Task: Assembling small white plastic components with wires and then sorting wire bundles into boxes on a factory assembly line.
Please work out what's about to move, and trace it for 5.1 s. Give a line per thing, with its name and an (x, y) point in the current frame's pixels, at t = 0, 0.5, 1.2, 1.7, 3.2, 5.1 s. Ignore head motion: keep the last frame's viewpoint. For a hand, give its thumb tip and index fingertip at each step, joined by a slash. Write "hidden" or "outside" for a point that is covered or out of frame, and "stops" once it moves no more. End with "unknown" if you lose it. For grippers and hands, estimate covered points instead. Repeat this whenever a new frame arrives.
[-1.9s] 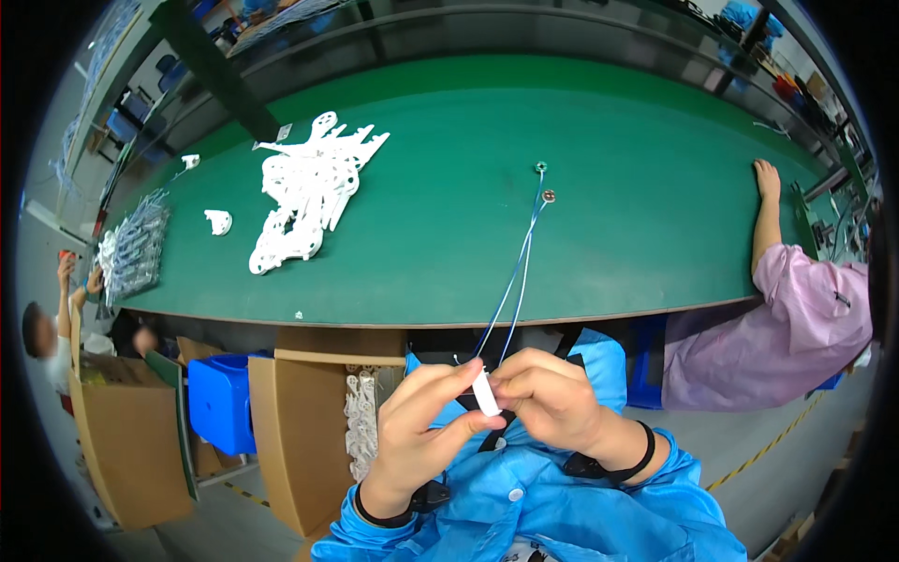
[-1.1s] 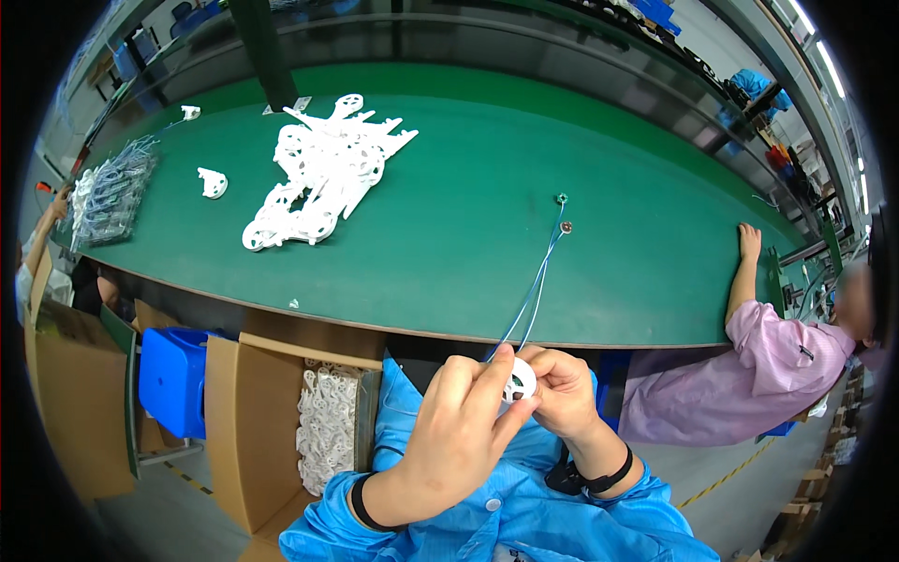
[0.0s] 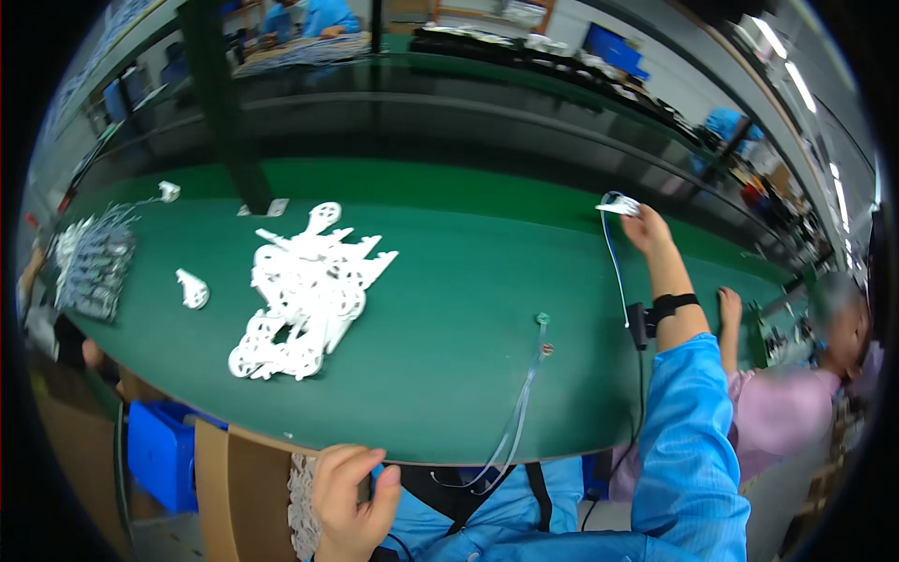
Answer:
white plastic housing with attached wire: (621, 207) (608, 215) (802, 396) stops
blue-white wire with round switch: (515, 419) (515, 419) (523, 447) (543, 457) (727, 545) outside
white plastic spoked housing: hidden hidden hidden hidden (503, 476) (511, 558)
left hand: (393, 472)/(373, 458) (362, 398)/(356, 389) (305, 402)/(292, 382) (308, 379)/(297, 363) (477, 473)/(514, 426) outside/(490, 539)
right hand: (633, 203)/(626, 201) (633, 225)/(634, 228) (527, 358)/(544, 359) (539, 337)/(544, 349) (825, 372)/(830, 343) (529, 557)/(532, 534)

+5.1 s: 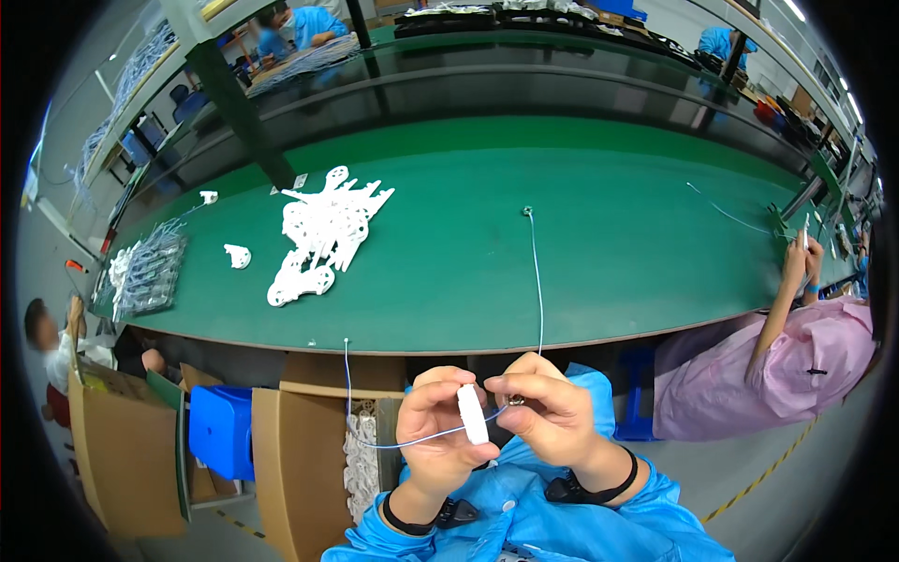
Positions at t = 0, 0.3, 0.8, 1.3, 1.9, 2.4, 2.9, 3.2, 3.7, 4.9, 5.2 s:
blue-white wire with round switch: (410, 443) (401, 464) (407, 428) (422, 436) (438, 479) (442, 485) (448, 482) (446, 473) (445, 464) (458, 459) (459, 459)
white plastic spoked housing: (472, 413) (464, 430) (455, 411) (470, 409) (503, 411) (511, 414) (515, 413) (512, 413) (512, 413) (519, 398) (521, 398)
left hand: (496, 460)/(450, 385) (495, 472)/(439, 404) (459, 458)/(442, 380) (487, 456)/(453, 381) (520, 439)/(475, 389) (522, 442)/(484, 395) (529, 442)/(497, 390) (527, 442)/(500, 388) (523, 444)/(500, 387) (539, 428)/(506, 368) (538, 429)/(507, 371)
right hand: (498, 420)/(491, 384) (499, 429)/(484, 392) (478, 428)/(484, 413) (479, 425)/(485, 406) (524, 418)/(510, 402) (519, 422)/(516, 414) (524, 417)/(520, 409) (522, 421)/(517, 408) (514, 422)/(518, 410) (534, 408)/(524, 388) (532, 406)/(524, 392)

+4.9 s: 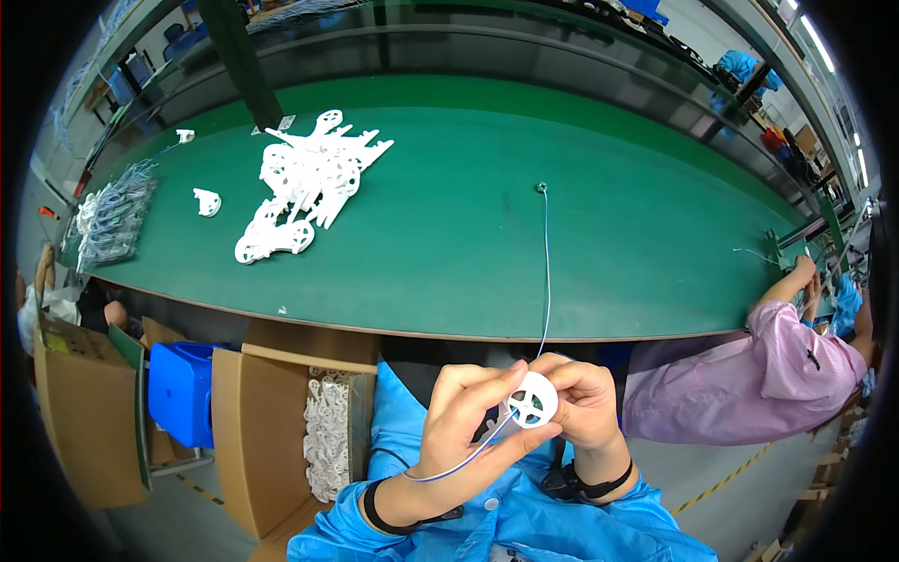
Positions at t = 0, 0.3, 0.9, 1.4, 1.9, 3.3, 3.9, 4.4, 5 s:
blue-white wire with round switch: (457, 466) (458, 466) (457, 458) (445, 446) (458, 429) hidden hidden hidden hidden
white plastic spoked housing: (530, 400) (531, 400) (532, 406) (523, 398) (524, 390) (469, 406) (461, 414) (453, 415) (442, 426)
left hand: (546, 433)/(523, 368) (545, 434)/(525, 371) (540, 442)/(527, 379) (537, 434)/(521, 368) (539, 424)/(517, 352) (481, 443)/(462, 369) (444, 463)/(454, 381) (431, 464)/(445, 382) (417, 471)/(433, 395)
right hand: (544, 412)/(535, 389) (542, 410)/(534, 393) (528, 418)/(536, 411) (527, 408)/(531, 400) (530, 406)/(536, 380) (477, 426)/(489, 399) (486, 442)/(484, 414) (485, 440)/(477, 410) (459, 446)/(459, 415)

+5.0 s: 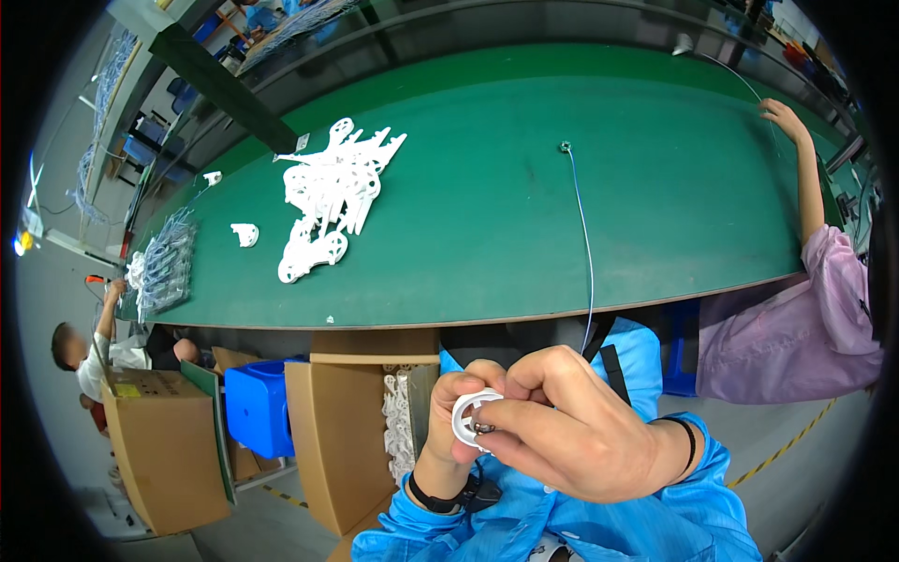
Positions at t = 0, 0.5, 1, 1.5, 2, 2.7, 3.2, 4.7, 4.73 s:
white plastic spoked housing: (475, 419) (465, 416) (471, 415) (476, 395) (481, 400) (557, 377) (547, 373) (494, 408) (494, 407)
left hand: (457, 464)/(467, 387) (443, 463)/(461, 382) (475, 458)/(463, 387) (475, 436)/(480, 352) (453, 444)/(481, 356) (595, 393)/(565, 331) (594, 391)/(569, 332) (506, 455)/(493, 367) (504, 455)/(493, 367)
right hand: (491, 439)/(482, 409) (484, 445)/(475, 418) (502, 444)/(490, 408) (511, 418)/(494, 389) (511, 426)/(495, 394) (591, 375)/(577, 353) (585, 366)/(584, 359) (549, 429)/(519, 395) (550, 429)/(520, 395)

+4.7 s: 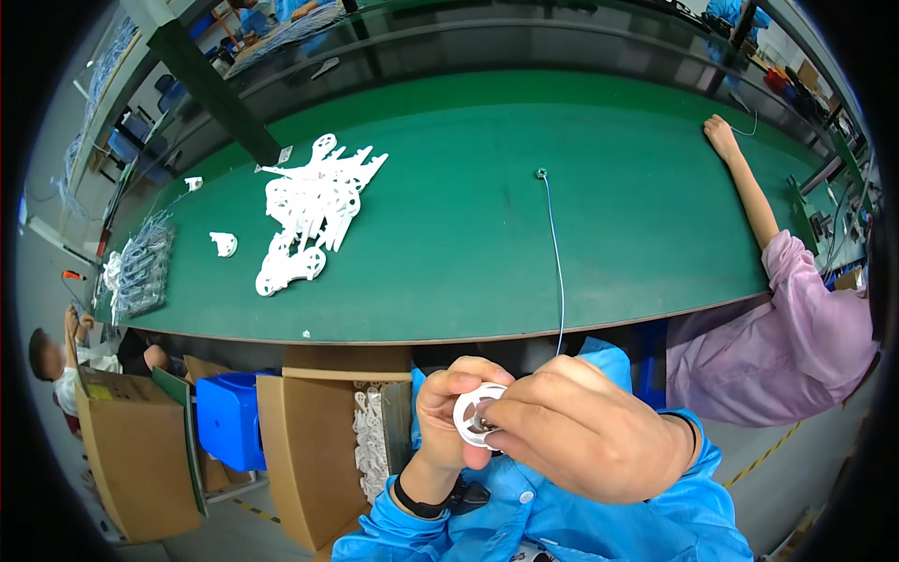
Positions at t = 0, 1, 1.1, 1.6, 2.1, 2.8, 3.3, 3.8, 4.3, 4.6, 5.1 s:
blue-white wire with round switch: hidden (473, 238) (489, 191) (550, 97) (570, 83) (570, 83) hidden hidden hidden hidden hidden
white plastic spoked housing: (479, 416) (470, 93) (514, 45) (625, 85) (644, 77) (644, 77) hidden hidden hidden hidden hidden
blue-white wire with round green switch: (558, 259) (558, 259) (558, 259) (558, 259) (568, 294) (688, 311) (739, 370) (465, 408) (477, 403) (484, 404) (428, 422)
white plastic spoked housing: hidden hidden hidden hidden hidden (358, 212) (470, 367) (481, 372) (453, 399) (435, 409) (470, 412)
left hand: (481, 467)/(469, 384) (439, 237)/(418, 194) (412, 237)/(399, 211) (399, 304)/(394, 285) (389, 266)/(401, 268) (382, 228)/(359, 198) (428, 363)/(485, 325) (447, 387)/(489, 324) (417, 416)/(443, 354) (398, 428)/(425, 368) (451, 457)/(475, 372)
right hand: (525, 441)/(496, 409) (497, 198)/(491, 146) (522, 86)/(533, 62) (620, 92)/(645, 94) (554, 224)/(569, 225) (684, 211)/(656, 185) (800, 208)/(796, 173) (596, 382)/(593, 360) (560, 385)/(555, 335) (559, 413)/(540, 373) (491, 439)/(494, 404)

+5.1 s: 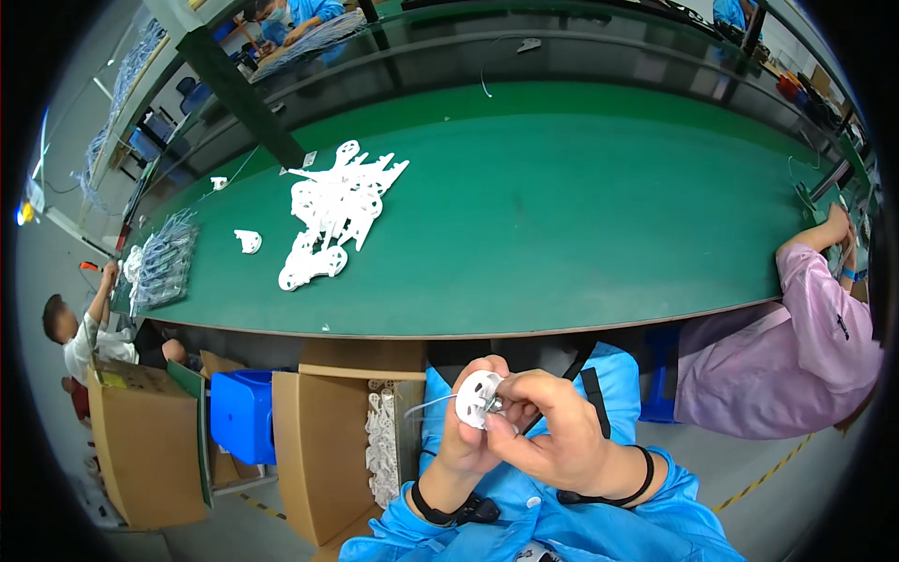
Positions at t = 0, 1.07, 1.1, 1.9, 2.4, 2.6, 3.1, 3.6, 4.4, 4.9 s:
blue-white wire with round green switch: (435, 400) (445, 361) (442, 353) (458, 359) (468, 363) (457, 366) (431, 372) (404, 379) (408, 392) (413, 385)
white plastic spoked housing: (478, 399) (487, 361) (486, 361) (471, 412) (481, 418) (475, 420) (482, 415) (542, 382) (550, 379) (554, 373)
left hand: (457, 440)/(484, 362) (496, 396)/(466, 383) (495, 397)/(465, 369) (447, 429)/(483, 361) (450, 436)/(496, 374) (446, 439)/(495, 378) (464, 436)/(492, 378) (554, 403)/(520, 349) (553, 404)/(534, 350) (560, 398)/(538, 345)
right hand: (495, 424)/(499, 389) (500, 383)/(507, 362) (499, 384)/(504, 364) (485, 416)/(482, 392) (501, 420)/(495, 398) (507, 422)/(492, 401) (501, 415)/(491, 401) (555, 393)/(534, 366) (547, 381)/(543, 376) (554, 375)/(552, 372)

